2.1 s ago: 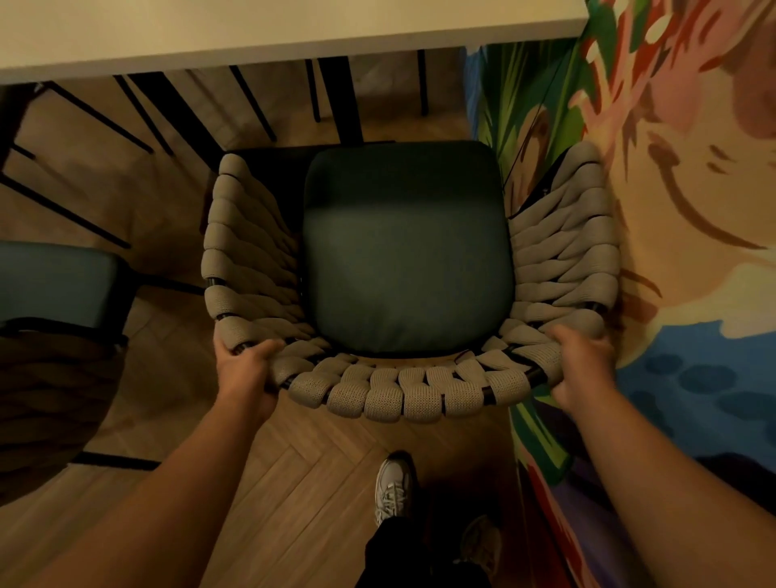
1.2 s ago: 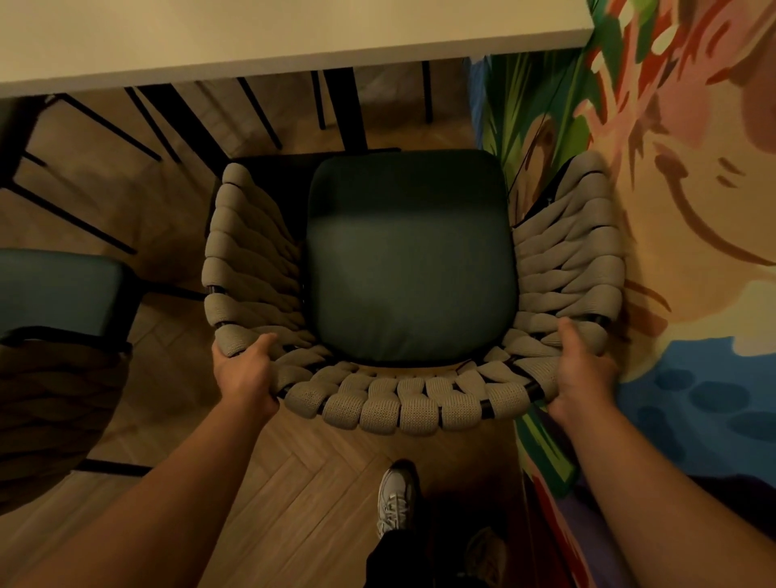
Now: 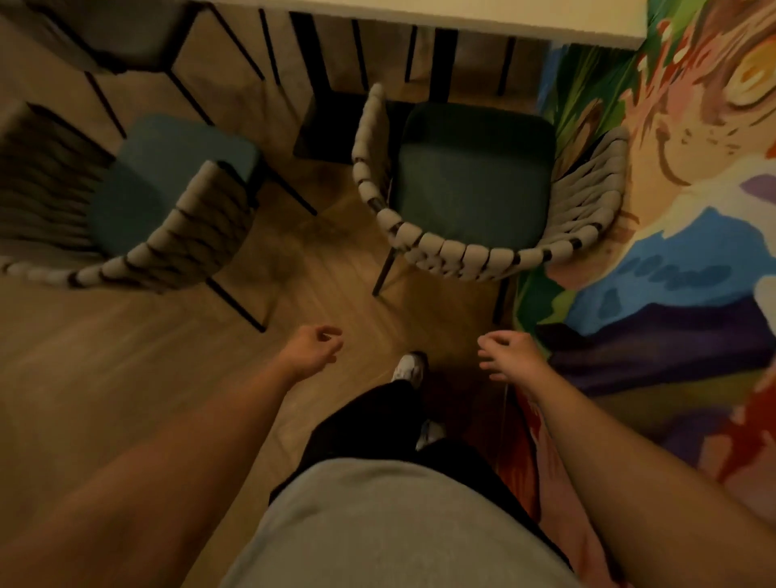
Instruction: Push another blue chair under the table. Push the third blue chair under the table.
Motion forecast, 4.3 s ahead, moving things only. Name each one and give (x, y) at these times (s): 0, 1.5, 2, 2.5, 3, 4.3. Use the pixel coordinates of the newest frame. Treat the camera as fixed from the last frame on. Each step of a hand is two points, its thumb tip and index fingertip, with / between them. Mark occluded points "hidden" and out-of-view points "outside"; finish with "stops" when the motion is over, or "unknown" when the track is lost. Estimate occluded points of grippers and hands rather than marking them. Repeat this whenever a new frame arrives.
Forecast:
blue-seat woven chair: (148, 206) (148, 206) (148, 206) (182, 223) (216, 215) (290, 181)
left hand: (340, 341)/(340, 337) outside outside outside (23, 209)/(25, 188) (125, 134)/(124, 139)
right hand: (478, 339)/(478, 343) (122, 286)/(137, 290) (94, 251)/(122, 267) (117, 257)/(142, 265) (166, 244)/(193, 254) (280, 178)/(306, 181)

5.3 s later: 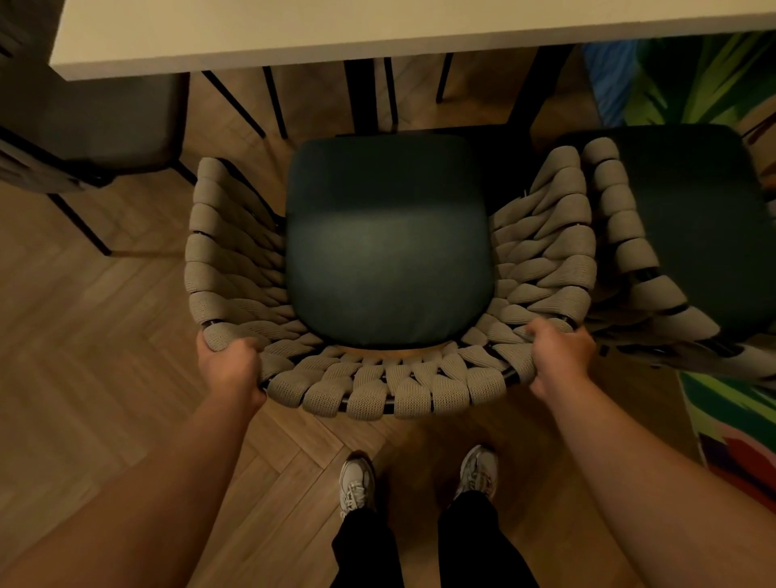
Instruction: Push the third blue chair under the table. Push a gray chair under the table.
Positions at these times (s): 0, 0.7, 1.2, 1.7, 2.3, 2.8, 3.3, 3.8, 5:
blue-seat woven chair: (390, 267) (407, 233) stops
left hand: (260, 347)/(216, 321) (238, 440)/(253, 414) outside outside outside outside outside outside outside
right hand: (526, 327)/(554, 315) (495, 441)/(508, 417) outside/(484, 584) outside/(350, 562) outside outside outside outside outside

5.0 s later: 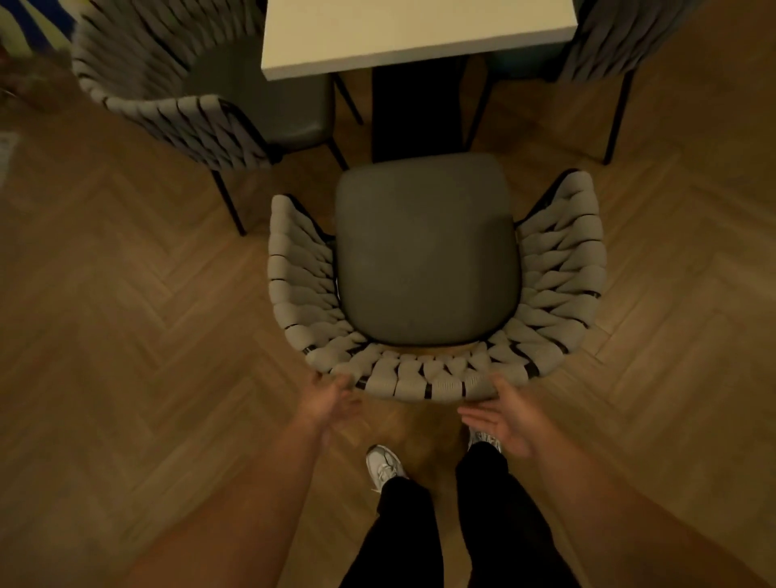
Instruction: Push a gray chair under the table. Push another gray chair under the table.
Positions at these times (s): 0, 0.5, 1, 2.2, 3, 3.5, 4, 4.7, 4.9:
gray-seat woven chair: (430, 273) (430, 264) (432, 240) (438, 237) (433, 233) (423, 237) stops
left hand: (354, 375)/(333, 370) (351, 354)/(311, 333) (358, 323)/(326, 298) (372, 308)/(339, 290) (362, 300)/(332, 285) (351, 343)/(353, 335) (193, 432)/(205, 419) (24, 317)/(41, 313) outside
right hand: (485, 371)/(480, 373) (484, 351)/(476, 351) (488, 316)/(481, 320) (493, 307)/(489, 313) (483, 299)/(479, 307) (487, 319)/(487, 329) (330, 342)/(342, 358) (150, 252)/(150, 258) (125, 198)/(118, 199)

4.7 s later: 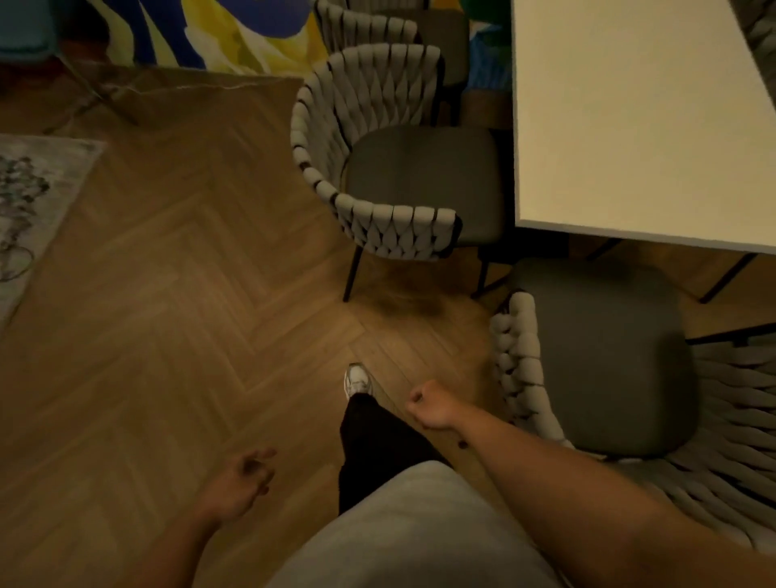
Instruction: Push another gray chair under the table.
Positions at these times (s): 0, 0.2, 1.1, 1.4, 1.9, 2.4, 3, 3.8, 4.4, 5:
gray-seat woven chair: (403, 176) (403, 176) (403, 176) (403, 176) (394, 176) (394, 184) (400, 147) (403, 147) (407, 148) (411, 153)
left hand: (269, 472)/(275, 460) (225, 365)/(231, 359) (212, 65)/(221, 68) (263, 51)/(270, 56) (320, 77)/(327, 83) (323, 97)/(335, 98) (340, 53)/(354, 56) (346, 49)/(359, 52) (347, 49)/(356, 54) (348, 55)/(363, 52)
right hand: (410, 408)/(415, 419) (376, 335)/(380, 343) (292, 175)/(283, 183) (300, 145)/(291, 152) (308, 145)/(314, 151) (316, 151)/(320, 156) (324, 110)/(329, 114) (326, 102)/(331, 106) (328, 103)/(330, 105) (335, 117)/(337, 120)

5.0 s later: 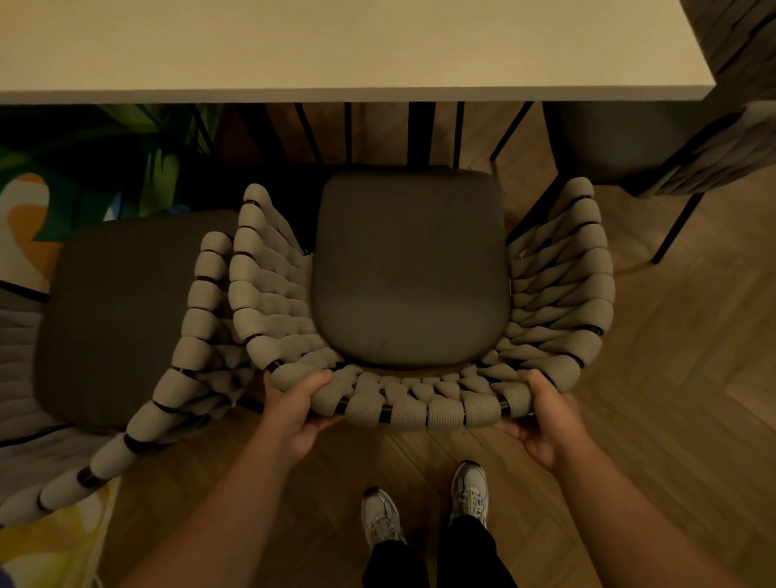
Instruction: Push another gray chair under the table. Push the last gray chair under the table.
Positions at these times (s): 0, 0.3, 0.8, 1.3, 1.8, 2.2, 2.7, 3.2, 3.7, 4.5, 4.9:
gray-seat woven chair: (415, 293) (415, 297) (427, 282) stops
gray-seat woven chair: (119, 342) (119, 342) (119, 342) (119, 342) (119, 342) (119, 342) (128, 335) (135, 297) (138, 282) (138, 286) (141, 289)
left hand: (331, 376)/(296, 353) (326, 382)/(292, 355) (298, 408)/(273, 382) outside outside outside outside outside outside outside outside
right hand: (519, 373)/(511, 373) (518, 382)/(511, 379) (512, 398)/(504, 398) (352, 502)/(361, 482) (128, 576)/(144, 565) (65, 511)/(91, 507) (37, 481)/(77, 471) (50, 416)/(89, 408) (50, 390)/(92, 385) (73, 371)/(100, 366) (96, 346)/(122, 350)

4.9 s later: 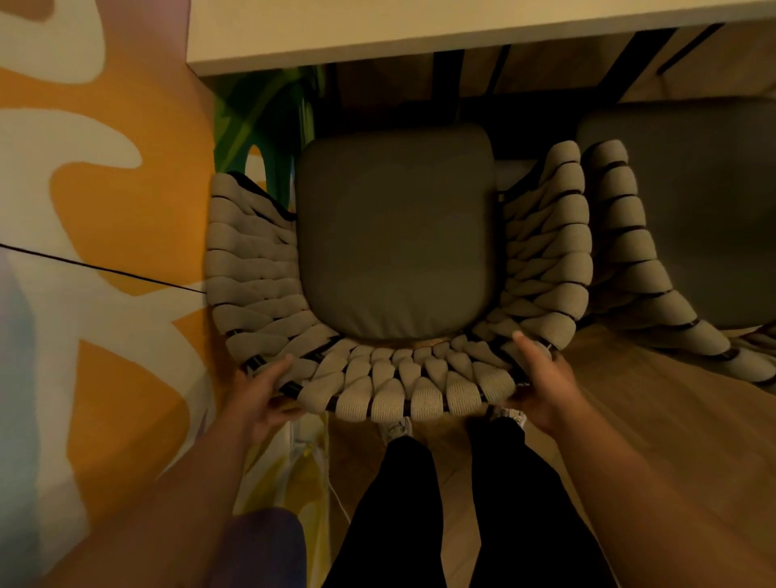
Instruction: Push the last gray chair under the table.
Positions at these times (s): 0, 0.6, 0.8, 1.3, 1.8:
gray-seat woven chair: (398, 264) (413, 272) (410, 260) (406, 267) (401, 266)
left hand: (296, 361)/(272, 353) (314, 373)/(314, 361) (309, 357)/(305, 346) (305, 366)/(298, 353) (300, 354)/(289, 343)
right hand: (507, 339)/(508, 339) (526, 359)/(525, 351) (517, 347)/(518, 343) (515, 349)/(513, 348) (509, 345)/(508, 346)

